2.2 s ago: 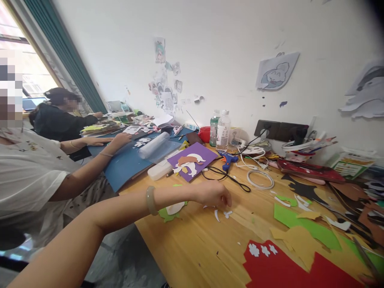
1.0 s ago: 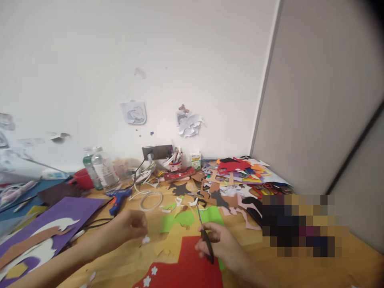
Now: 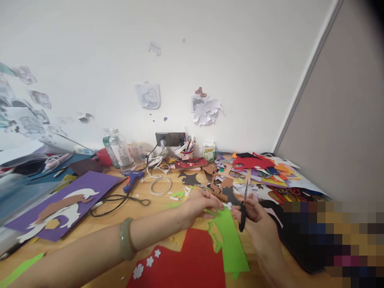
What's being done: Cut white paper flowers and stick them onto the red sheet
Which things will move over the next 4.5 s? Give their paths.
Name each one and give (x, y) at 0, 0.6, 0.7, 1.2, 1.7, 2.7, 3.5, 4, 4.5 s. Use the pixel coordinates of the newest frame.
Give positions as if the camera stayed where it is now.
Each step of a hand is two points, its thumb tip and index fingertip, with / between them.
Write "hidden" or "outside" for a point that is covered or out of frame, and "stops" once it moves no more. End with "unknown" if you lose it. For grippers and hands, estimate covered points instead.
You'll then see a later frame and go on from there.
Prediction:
black-handled scissors: (244, 206) (242, 208) (242, 208) (237, 210) (236, 211) (241, 209) (231, 214) (227, 215) (224, 217)
small white paper cutout: (228, 206) (227, 206) (227, 207) (224, 209) (225, 210) (226, 209) (222, 223) stops
left hand: (223, 206)/(223, 207) (221, 207)/(222, 208) (221, 208)/(222, 208) (218, 210)/(220, 212) (221, 212)/(220, 213) (224, 213)/(224, 212) (244, 173)/(244, 175) unknown
right hand: (232, 207)/(239, 199) (230, 209)/(237, 201) (230, 210)/(237, 202) (224, 212)/(233, 203) (224, 213)/(231, 204) (229, 209)/(236, 203) (224, 222)/(225, 213) unknown

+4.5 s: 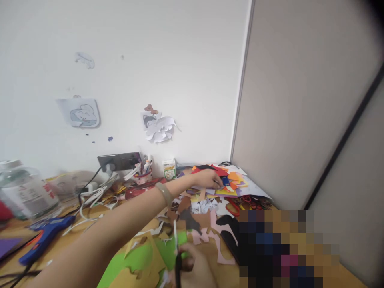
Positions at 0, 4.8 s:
left hand: (219, 186)/(223, 186) (225, 182)/(230, 176)

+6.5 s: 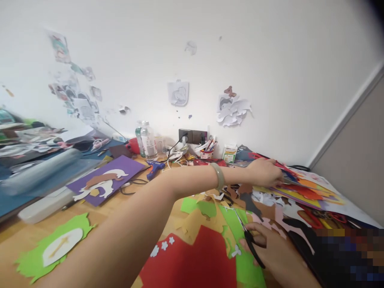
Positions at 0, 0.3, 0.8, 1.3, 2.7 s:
black-handled scissors: (247, 235) (278, 236) (306, 233) (301, 230) (269, 255)
pale yellow paper scrap: (291, 175) (287, 179) (280, 188) (277, 189) (176, 236)
left hand: (282, 183)/(277, 185) (278, 179)/(274, 184) (270, 189)/(275, 187) (265, 191)/(271, 186) (182, 234)/(184, 235)
right hand: (242, 243)/(241, 234) (273, 243)/(270, 239) (289, 219)/(293, 230) (284, 218)/(289, 226) (283, 272)/(263, 249)

